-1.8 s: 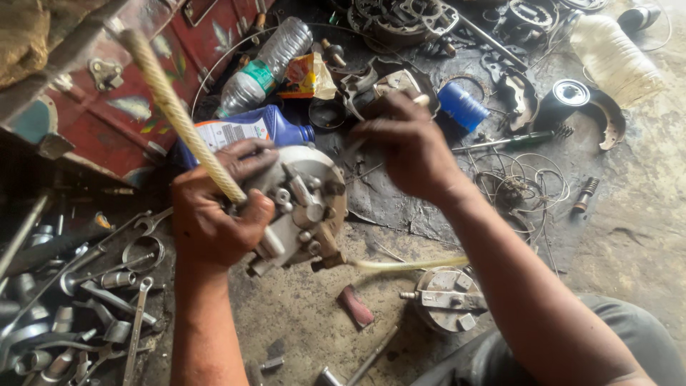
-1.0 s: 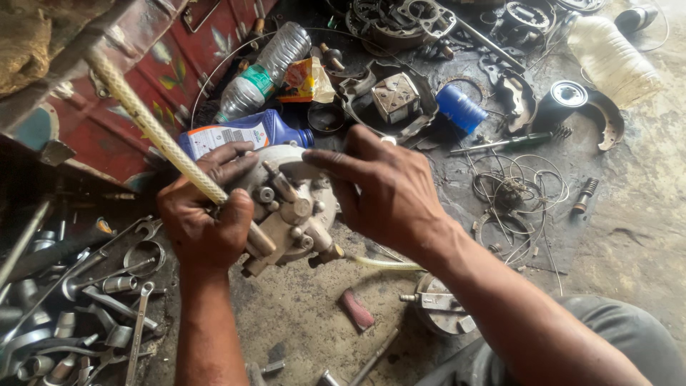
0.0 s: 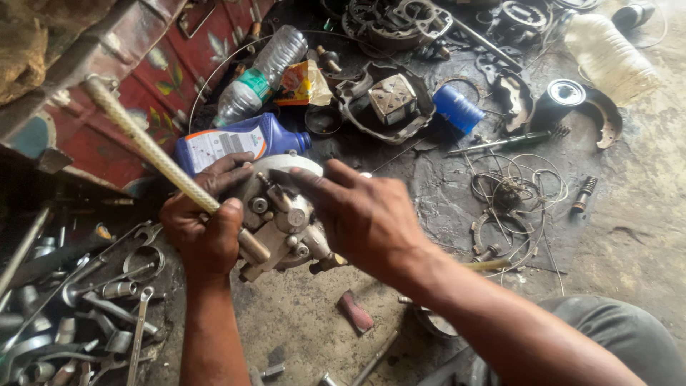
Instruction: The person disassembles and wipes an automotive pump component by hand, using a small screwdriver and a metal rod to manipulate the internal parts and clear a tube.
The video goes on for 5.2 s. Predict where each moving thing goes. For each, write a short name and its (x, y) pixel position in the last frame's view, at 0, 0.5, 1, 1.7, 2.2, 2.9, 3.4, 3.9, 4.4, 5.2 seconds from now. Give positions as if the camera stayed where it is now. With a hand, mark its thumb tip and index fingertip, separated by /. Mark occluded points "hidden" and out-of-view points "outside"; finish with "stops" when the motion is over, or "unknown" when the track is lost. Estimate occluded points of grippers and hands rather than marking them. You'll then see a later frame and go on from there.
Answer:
round metal pump with hoses: (285, 212) (277, 207) (279, 213) (288, 213) (276, 202) (281, 201) (288, 205) (292, 193) (306, 192) (304, 188)
flat metal scraper blade: (281, 178) (318, 201) (342, 161) (316, 177) (315, 177) (302, 179) (301, 178) (297, 177) (305, 175) (306, 175)
left hand: (232, 201)/(243, 165) (226, 195)/(236, 162) (221, 206)/(240, 170) (231, 204)/(252, 173) (219, 192)/(234, 163) (227, 192)/(240, 164) (248, 192)/(260, 168) (243, 177)/(254, 158) (269, 188)/(265, 148) (266, 185)/(269, 148)
right hand: (314, 193)/(288, 170) (322, 196)/(299, 198) (359, 151)/(347, 151) (332, 169)/(325, 159) (317, 183)/(319, 181) (312, 188)/(324, 189) (309, 187)/(312, 183) (316, 203)/(314, 195) (317, 207)/(316, 187) (320, 202)/(324, 191)

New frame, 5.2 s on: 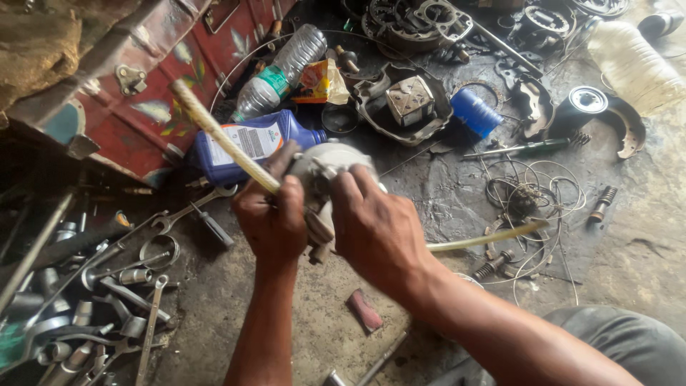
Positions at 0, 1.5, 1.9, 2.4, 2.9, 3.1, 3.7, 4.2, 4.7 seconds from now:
round metal pump with hoses: (322, 184) (326, 184) (327, 176) (323, 179) (335, 180) (348, 176) (350, 173) (348, 171) (344, 170)
flat metal scraper blade: (325, 172) (337, 174) (327, 173) (345, 172) (368, 193) (362, 192) (352, 201) stops
left hand: (285, 180)/(289, 144) (346, 194)/(322, 154) (324, 182)/(309, 156) (320, 188)/(301, 164) (333, 187)/(316, 166) (350, 185)/(329, 158) (350, 175)/(333, 154) (343, 172)/(328, 154) (338, 171)/(322, 157)
right hand: (338, 199)/(342, 188) (353, 176)/(344, 177) (353, 174)/(339, 175) (368, 161)/(361, 162) (378, 210)/(369, 192) (370, 207)/(365, 190) (363, 217)/(358, 207) stops

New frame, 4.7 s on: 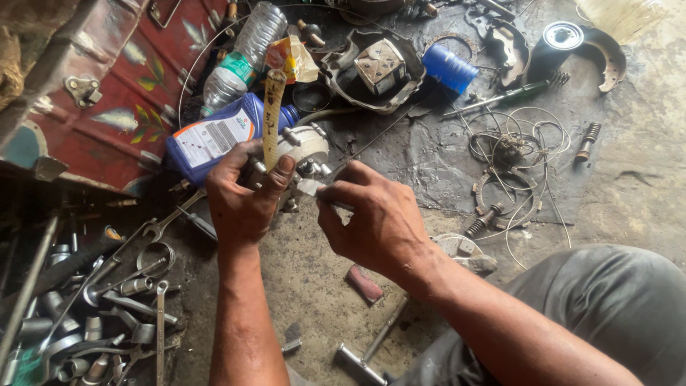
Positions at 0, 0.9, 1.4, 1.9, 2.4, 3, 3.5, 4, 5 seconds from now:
round metal pump with hoses: (301, 158) (302, 163) (304, 165) (306, 163) (311, 159) (303, 160) (297, 167) (288, 168) (286, 170)
flat metal scraper blade: (312, 189) (317, 193) (317, 191) (309, 194) (322, 187) (336, 180) (303, 183) (304, 184) (297, 190)
left hand: (292, 160)/(278, 146) (288, 167)/(277, 153) (295, 169)/(284, 155) (292, 167)/(279, 158) (303, 166)/(287, 153) (286, 165)/(271, 152) (290, 169)/(281, 155) (269, 169)/(269, 153) (264, 170)/(260, 150)
right hand: (323, 207)/(321, 199) (324, 198)/(325, 196) (319, 196)/(320, 190) (320, 208)/(315, 201) (319, 219)/(313, 206) (345, 171)/(340, 173) (315, 188)/(308, 185) (312, 187)/(322, 182) (304, 196)/(314, 193)

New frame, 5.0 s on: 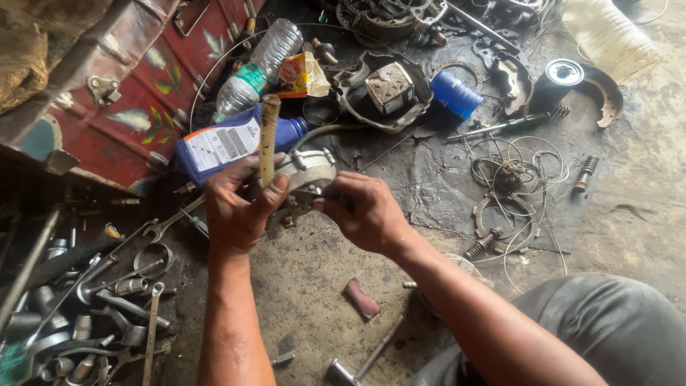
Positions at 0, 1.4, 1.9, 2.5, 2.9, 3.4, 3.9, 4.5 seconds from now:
round metal pump with hoses: (304, 179) (302, 180) (296, 179) (297, 177) (291, 179) (296, 182) (286, 186) (289, 179)
flat metal scraper blade: (312, 199) (310, 177) (320, 174) (323, 175) (316, 173) (315, 179) (326, 173) (312, 196)
left hand: (285, 178)/(280, 159) (281, 178)/(278, 161) (269, 176)/(268, 158) (265, 175)/(268, 159) (261, 175)/(262, 158) (274, 182)/(276, 165) (252, 184)/(256, 167) (255, 177)/(258, 163)
right hand: (318, 206)/(327, 203) (339, 179)/(326, 180) (348, 174)/(333, 174) (349, 170)/(336, 173) (337, 176)/(328, 173) (328, 184)/(320, 181) (344, 177)/(338, 167) (315, 204)/(317, 200)

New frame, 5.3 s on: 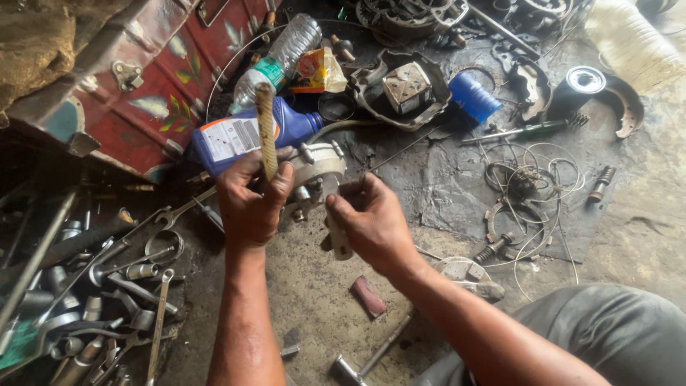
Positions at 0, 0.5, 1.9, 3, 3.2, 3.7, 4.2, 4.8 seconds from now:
round metal pump with hoses: (313, 173) (303, 169) (312, 170) (295, 172) (297, 171) (306, 176) (307, 186) (315, 186)
flat metal scraper blade: (337, 223) (340, 190) (314, 192) (364, 148) (327, 198) (331, 197) (342, 191) (325, 186)
left hand: (288, 169)/(286, 155) (272, 159)/(276, 148) (288, 162)/(288, 153) (251, 166)/(259, 154) (260, 165)/(264, 151) (276, 174)/(278, 157) (272, 184)/(278, 165) (307, 182)/(306, 168)
right hand: (330, 197)/(336, 198) (353, 201)/(341, 178) (329, 207)/(315, 197) (372, 156)/(368, 143) (328, 204)/(325, 183) (331, 199)/(329, 195) (366, 203)/(343, 181) (343, 185)/(322, 195)

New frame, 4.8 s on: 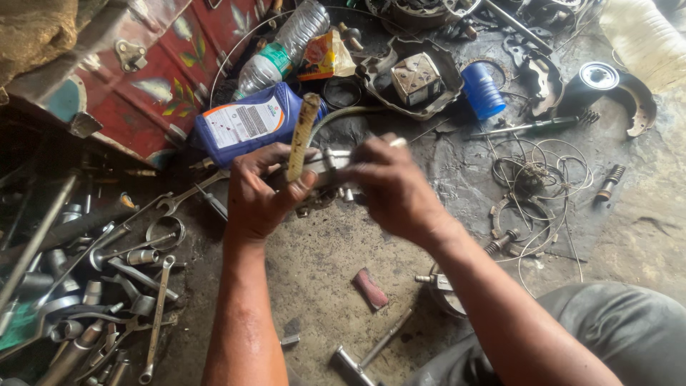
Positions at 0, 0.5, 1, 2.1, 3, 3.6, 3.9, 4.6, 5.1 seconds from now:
round metal pump with hoses: (322, 176) (325, 165) (315, 152) (315, 145) (324, 146) (311, 149) (306, 135) (297, 138) (310, 145)
flat metal scraper blade: (334, 175) (340, 166) (333, 255) (329, 219) stops
combination wrench: hidden hidden hidden (425, 218) (456, 197) (451, 158) (453, 124) (438, 131) (447, 149)
left hand: (315, 170)/(313, 157) (313, 161)/(311, 151) (306, 145)/(304, 141) (303, 145)/(307, 130) (308, 151)/(313, 140) (296, 156)/(290, 122) (296, 136)/(289, 113) (324, 147)/(274, 123) (312, 134)/(289, 130)
right hand: (350, 176)/(329, 185) (364, 156)/(355, 164) (353, 251)/(339, 249) (414, 178)/(410, 199) (346, 163)/(339, 150) (325, 175)/(343, 152) (320, 162)/(345, 131) (335, 127)/(322, 116) (356, 135)/(348, 119)

